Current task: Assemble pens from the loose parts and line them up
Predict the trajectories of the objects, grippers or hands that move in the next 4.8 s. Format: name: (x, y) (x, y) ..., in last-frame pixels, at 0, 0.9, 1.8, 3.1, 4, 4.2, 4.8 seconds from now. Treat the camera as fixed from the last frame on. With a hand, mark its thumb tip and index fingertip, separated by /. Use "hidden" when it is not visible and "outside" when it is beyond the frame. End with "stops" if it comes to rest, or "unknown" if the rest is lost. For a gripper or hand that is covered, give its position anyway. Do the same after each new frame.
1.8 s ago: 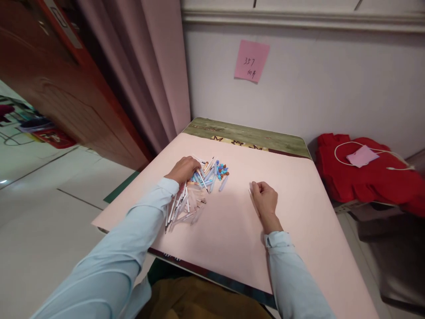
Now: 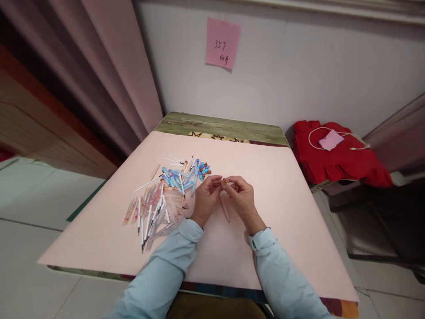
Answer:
orange pen top with brown end: (222, 182) (228, 178) (227, 174) (226, 175) (227, 176) (228, 175) (231, 176)
left hand: (225, 187)/(222, 179) (190, 181)/(193, 179) (198, 170)/(200, 167) (187, 179)/(188, 180) (187, 179)/(191, 179) (198, 162)/(198, 161) (228, 179)/(226, 180)
right hand: (224, 185)/(225, 182) (227, 181)/(227, 179) (227, 179)/(228, 179) (227, 179)/(227, 178) (227, 179)/(228, 179) (228, 179)/(229, 179) (232, 177)/(232, 176)

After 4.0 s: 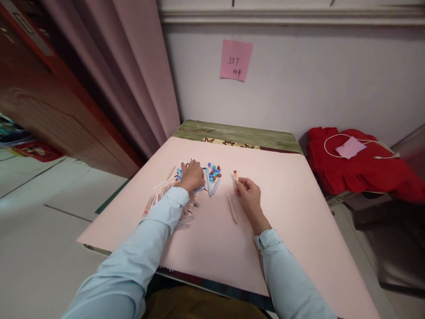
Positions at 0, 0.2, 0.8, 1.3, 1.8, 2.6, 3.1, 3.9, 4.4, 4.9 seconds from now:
orange pen top with brown end: (236, 178) (237, 177) (240, 178) (237, 179) (237, 178) (239, 178) (238, 179) (243, 179) (242, 182) (226, 200)
left hand: (199, 180)/(202, 180) (210, 163)/(209, 162) (237, 181)/(235, 181) (238, 181)/(236, 182) (236, 183)/(234, 181) (237, 182)/(234, 180) (237, 182)/(237, 180) (238, 180)/(240, 183) (241, 184)/(238, 190) (220, 205)/(221, 209)
right hand: (236, 181)/(237, 181) (237, 181)/(239, 181) (241, 179)/(242, 178) (242, 180)/(239, 175) (254, 176)/(252, 175) (248, 177)/(245, 175) (247, 178)/(245, 176) (249, 176)/(248, 177) (248, 177)/(250, 176) (232, 185)/(231, 185)

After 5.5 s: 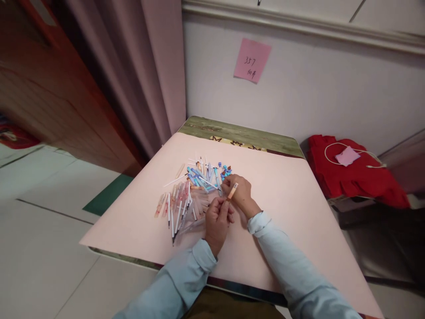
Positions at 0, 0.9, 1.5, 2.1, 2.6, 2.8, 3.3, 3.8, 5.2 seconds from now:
orange pen top with brown end: (232, 191) (234, 188) (239, 194) (246, 196) (237, 191) (232, 190) stops
left hand: (229, 201)/(228, 207) (231, 195)/(231, 200) (235, 202)/(235, 205) (239, 205)/(240, 208) (234, 200)/(233, 203) (231, 197)/(230, 202) (231, 196)/(228, 201) stops
right hand: (227, 186)/(225, 187) (247, 177)/(245, 175) (254, 174)/(254, 176) (232, 182)/(232, 184) (230, 183)/(228, 183) (236, 175)/(236, 177) (242, 173)/(242, 175) (242, 179)/(240, 179) (242, 178)/(237, 179)

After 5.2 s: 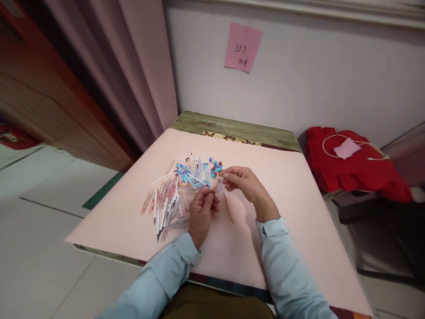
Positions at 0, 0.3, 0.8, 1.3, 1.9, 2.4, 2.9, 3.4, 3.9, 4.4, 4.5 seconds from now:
orange pen top with brown end: (216, 185) (217, 187) (217, 187) (217, 185) (217, 188) (217, 186) (220, 188) (218, 186) (218, 187) (225, 189) (225, 192)
left hand: (213, 193)/(214, 196) (215, 193)/(214, 197) (214, 193)/(214, 197) (214, 194)/(214, 196) (214, 194)/(215, 197) (213, 194)/(213, 196) (216, 195)/(217, 199) (216, 194)/(217, 198) (215, 195)/(215, 199) (221, 198)/(220, 202) (223, 199)/(221, 202)
right hand: (223, 175)/(220, 176) (225, 174)/(224, 175) (228, 171)/(225, 169) (222, 178)/(222, 175) (222, 182)/(223, 178) (230, 176)/(228, 173) (234, 179)/(235, 183) (224, 169)/(224, 169) (233, 183)/(233, 186) (237, 183)/(231, 181) (232, 186)/(228, 181)

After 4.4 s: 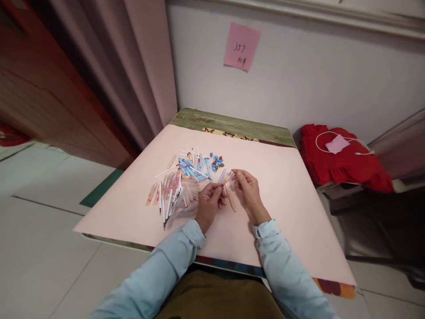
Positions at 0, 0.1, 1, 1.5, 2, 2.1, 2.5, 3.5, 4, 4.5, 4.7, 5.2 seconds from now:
peach pen barrel: (230, 199) (230, 199) (230, 199) (229, 194) (251, 158) (245, 154) (241, 157) (240, 160) (237, 161) (235, 161) (234, 160) (232, 164)
orange pen top with brown end: (226, 179) (227, 181) (229, 181) (213, 157) (223, 157) (224, 156) (221, 155) (220, 156) (217, 156) stops
left hand: (224, 187)/(222, 191) (225, 187)/(223, 191) (226, 180)/(228, 180) (206, 160)/(211, 156) (220, 158)/(221, 157) (219, 157)/(221, 156) (216, 155)/(220, 155) (223, 154)/(220, 156) stops
right hand: (238, 172)/(232, 172) (233, 175)/(229, 172) (233, 174)/(238, 177) (229, 197)/(237, 199) (253, 160)/(252, 163) (249, 155)/(248, 157) (246, 157)/(245, 160) (240, 162)/(242, 161) (235, 161)/(238, 163) (234, 157)/(234, 167) (234, 164)/(234, 159) (229, 163)/(233, 166)

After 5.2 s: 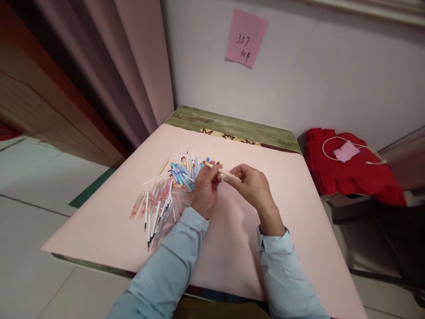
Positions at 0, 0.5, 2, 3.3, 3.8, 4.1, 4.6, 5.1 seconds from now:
peach pen barrel: (230, 176) (234, 192) (242, 193) (240, 195) (237, 195) (242, 196) (238, 189) (238, 192)
orange pen top with brown end: (210, 166) (224, 172) (236, 172) (231, 180) (229, 173) (238, 169) (234, 166) (230, 172)
left hand: (218, 167)/(215, 165) (233, 173)/(232, 175) (241, 181)/(243, 185) (234, 177)/(234, 183) (237, 179)/(232, 185) (242, 181)/(246, 184) (241, 181)/(240, 183) (237, 178)/(235, 180)
right hand: (226, 176)/(231, 178) (235, 189)/(235, 194) (245, 190)/(236, 201) (245, 189)/(232, 198) (239, 194)/(231, 198) (245, 190)/(234, 198) (240, 193)/(234, 203) (239, 193)/(232, 197)

